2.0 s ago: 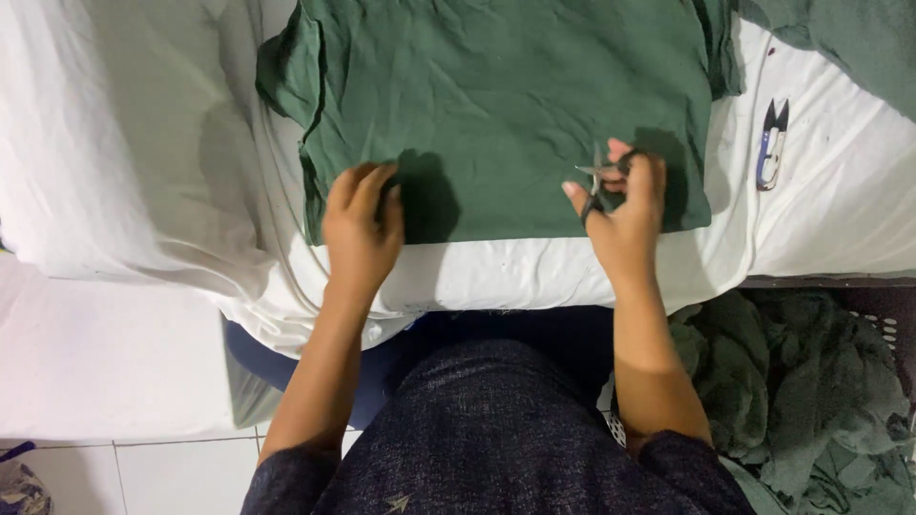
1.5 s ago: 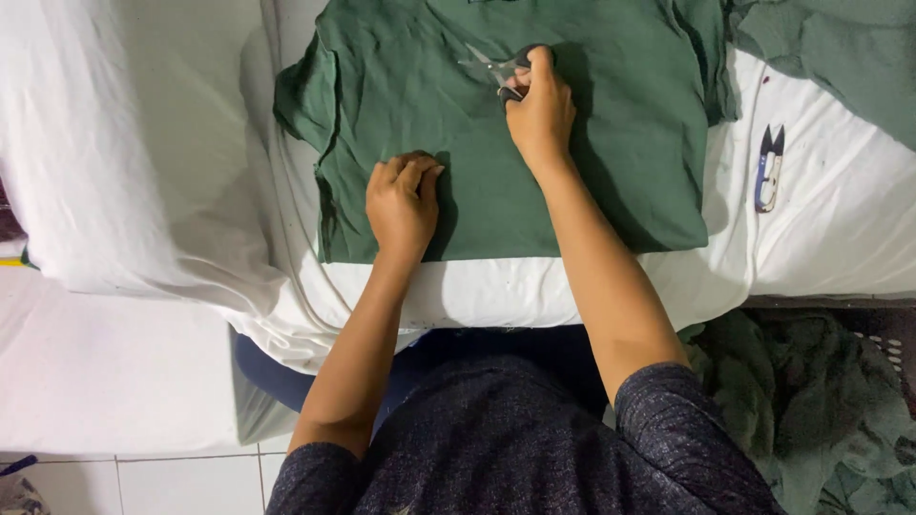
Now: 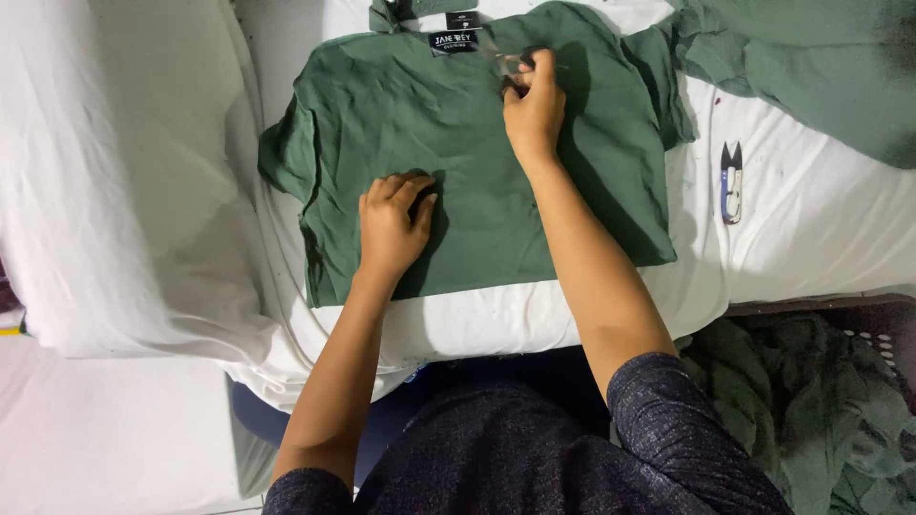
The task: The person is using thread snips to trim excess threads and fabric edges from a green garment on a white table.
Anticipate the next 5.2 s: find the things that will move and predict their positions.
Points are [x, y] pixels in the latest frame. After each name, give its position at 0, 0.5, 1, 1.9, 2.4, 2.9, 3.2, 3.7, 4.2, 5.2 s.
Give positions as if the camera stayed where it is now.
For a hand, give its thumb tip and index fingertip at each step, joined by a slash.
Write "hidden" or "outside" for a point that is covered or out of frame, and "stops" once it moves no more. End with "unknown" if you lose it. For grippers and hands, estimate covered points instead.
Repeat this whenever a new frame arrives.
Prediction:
green shirt with black label: [479, 154] [479, 154] [481, 164] [487, 155] [482, 177] [484, 188] [482, 183] [479, 196] [477, 195] [467, 197]
black-handled scissors: [511, 69] [528, 211] [552, 21] [505, 250] [619, 255] [641, 287] [668, 183] [672, 231] [553, 249] [571, 261]
left hand: [431, 197]/[430, 181] [451, 199]/[442, 156] [385, 185]/[386, 155] [303, 155]/[301, 146] [390, 300]/[362, 259] [330, 307]/[322, 291] [353, 257]/[319, 233] [345, 299]/[334, 279] [435, 273]/[435, 252] [418, 205]/[412, 210]
right hand: [512, 88]/[526, 63] [528, 220]/[532, 203] [545, 47]/[571, 26] [503, 255]/[510, 235] [580, 254]/[619, 248] [614, 288]/[647, 282] [633, 188]/[665, 195] [641, 229]/[675, 231] [553, 238]/[557, 229] [544, 281]/[578, 245]

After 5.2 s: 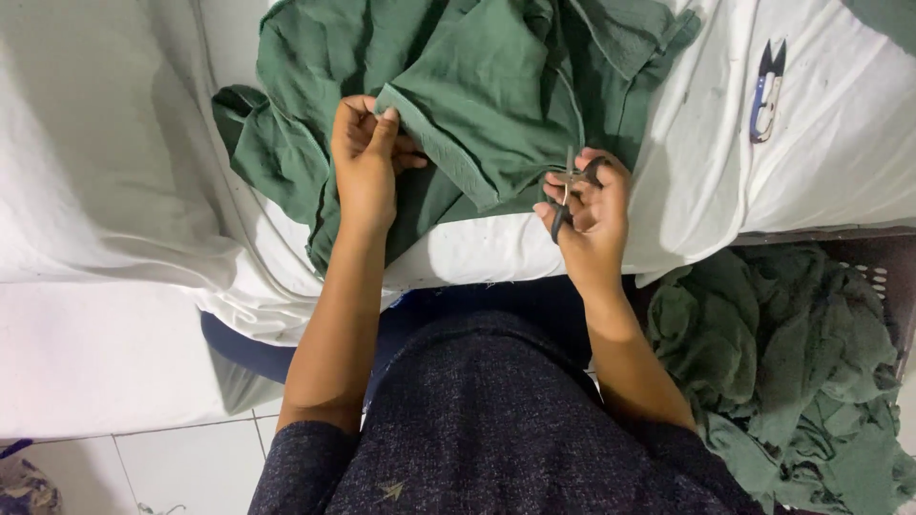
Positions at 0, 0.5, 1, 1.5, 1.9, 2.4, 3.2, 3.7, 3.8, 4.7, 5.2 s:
green shirt with black label: [451, 100] [446, 102] [451, 96] [449, 103] [456, 105] [451, 109] [446, 117] [446, 115] [447, 108] [449, 118] [470, 110]
black-handled scissors: [570, 183] [507, 133] [568, 246] [542, 145] [590, 222] [488, 195] [489, 192] [495, 204] [477, 208] [499, 195] [495, 200]
left hand: [390, 109]/[383, 115] [392, 117]/[387, 120] [374, 115]/[370, 112] [459, 165]/[417, 95] [430, 141]/[409, 96] [424, 178]/[414, 115] [457, 168]/[459, 165] [454, 166]/[457, 169] [453, 171]/[457, 173] [243, 152]/[197, 143] [394, 239]/[382, 240]
right hand: [537, 206]/[580, 164] [505, 140]/[509, 111] [528, 246]/[556, 223] [529, 145]/[561, 136] [543, 215]/[570, 206] [498, 186]/[515, 180] [472, 170]/[494, 166] [477, 179]/[497, 178] [466, 195]/[489, 194] [479, 217]/[506, 189] [449, 223]/[490, 174]

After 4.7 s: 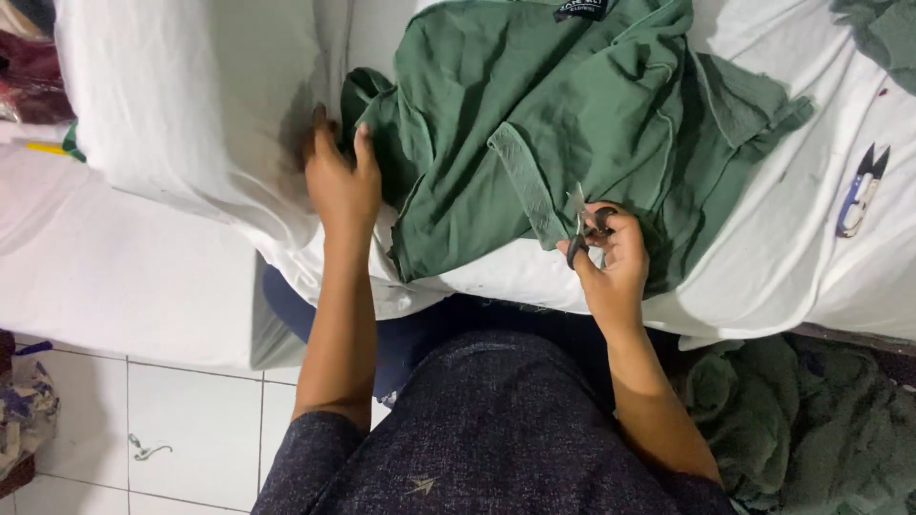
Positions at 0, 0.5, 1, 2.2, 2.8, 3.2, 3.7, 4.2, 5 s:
green shirt with black label: [558, 143] [592, 140] [588, 157] [590, 163] [592, 162] [590, 160] [591, 156] [588, 151] [580, 155]
black-handled scissors: [584, 225] [589, 227] [560, 245] [593, 232] [618, 216] [633, 212] [650, 221] [700, 228] [630, 233]
left hand: [364, 128]/[327, 111] [488, 239]/[477, 238] [517, 243]/[509, 248] [506, 237]/[516, 237] [553, 266]/[546, 237] [532, 284]/[529, 286] [550, 274]/[540, 268] [488, 237]/[477, 229] [448, 243]/[443, 250]
right hand: [559, 241]/[592, 220] [539, 237]/[590, 202] [522, 257]/[563, 232] [556, 228]/[600, 218] [575, 216]/[617, 208] [585, 214]/[623, 207] [604, 227]/[640, 217] [653, 235]/[697, 225] [592, 225]/[631, 214]

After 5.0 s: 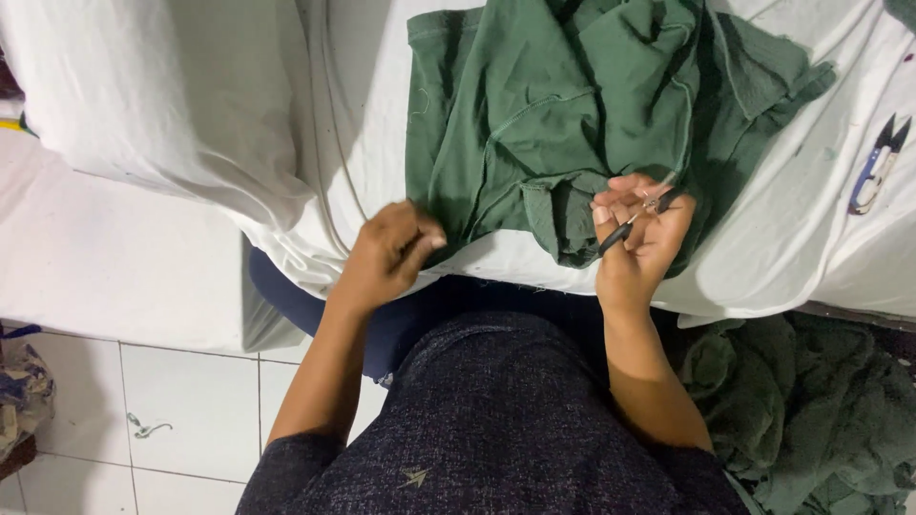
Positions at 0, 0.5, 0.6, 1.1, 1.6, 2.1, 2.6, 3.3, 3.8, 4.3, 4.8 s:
green shirt with black label: [587, 126] [586, 127] [587, 125] [590, 126] [593, 123] [601, 113] [587, 108] [566, 104] [534, 98] [519, 107] [515, 113]
black-handled scissors: [638, 212] [577, 173] [575, 172] [584, 169] [581, 177] [702, 185] [796, 147] [755, 168] [569, 227] [668, 203] [609, 199]
left hand: [443, 224]/[437, 232] [408, 105]/[405, 107] [394, 122]/[392, 126] [417, 149]/[397, 151] [394, 162]/[376, 179] [499, 237]/[504, 170] [391, 110]/[402, 55] [590, 170]/[600, 139] [588, 145]/[591, 130] [568, 128]/[586, 133] [569, 149]/[569, 168]
right hand: [598, 204]/[641, 191] [553, 174]/[591, 161] [555, 175]/[594, 164] [556, 171]/[594, 159] [557, 176]/[593, 163] [672, 165]/[719, 154] [755, 131]/[830, 132] [714, 151]/[773, 150] [568, 204]/[590, 190] [609, 192]/[674, 170] [593, 191]/[631, 172]

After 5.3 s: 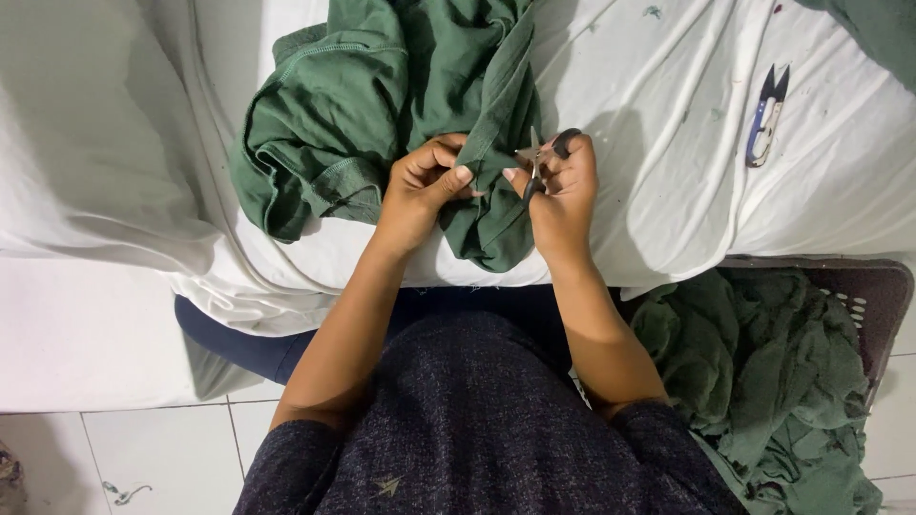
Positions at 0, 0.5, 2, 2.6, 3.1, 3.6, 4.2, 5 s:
green shirt with black label: [394, 122] [393, 120] [396, 121] [418, 145] [405, 149] [408, 229] [382, 193] [418, 156]
black-handled scissors: [540, 162] [569, 152] [537, 136] [610, 175] [516, 235] [714, 217] [598, 169] [573, 293]
left hand: [471, 164]/[467, 172] [466, 158]/[471, 157] [452, 214]/[462, 189] [357, 195]/[365, 177] [310, 173]/[320, 172] [186, 189]/[206, 193] [313, 188]/[328, 171] [440, 248]/[425, 246]
right hand: [506, 165]/[545, 151] [530, 140]/[572, 142] [494, 156]/[547, 97] [582, 165]/[616, 148] [511, 231]/[523, 220] [635, 183]/[711, 187] [570, 176]/[607, 173] [513, 276]/[571, 274]

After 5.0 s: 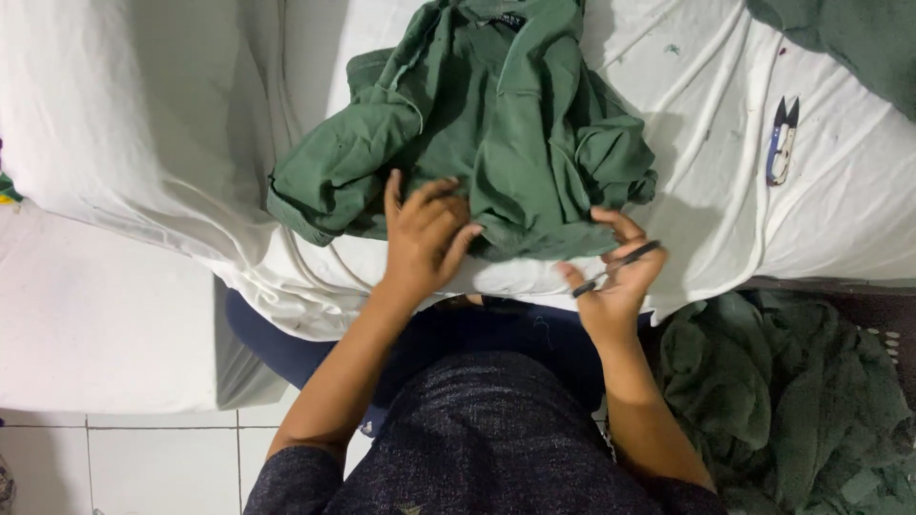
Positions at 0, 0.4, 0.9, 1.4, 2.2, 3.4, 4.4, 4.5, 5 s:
green shirt with black label: [472, 143] [477, 132] [516, 141] [496, 155] [497, 147] [482, 149] [422, 40] [415, 29] [515, 38]
black-handled scissors: [613, 269] [687, 207] [721, 41] [648, 136] [458, 107] [476, 130] outside outside outside
left hand: [486, 227]/[472, 228] [454, 225]/[451, 173] [481, 286]/[473, 236] [360, 157]/[356, 145] [400, 117]/[396, 111] [360, 143]/[323, 94] [395, 96]/[410, 66] [392, 61]/[421, 36] outside
right hand: [555, 253]/[611, 252] [648, 197]/[687, 191] [672, 56]/[740, 18] [620, 138]/[662, 122] [450, 126]/[469, 101] [471, 145]/[499, 121] outside outside outside

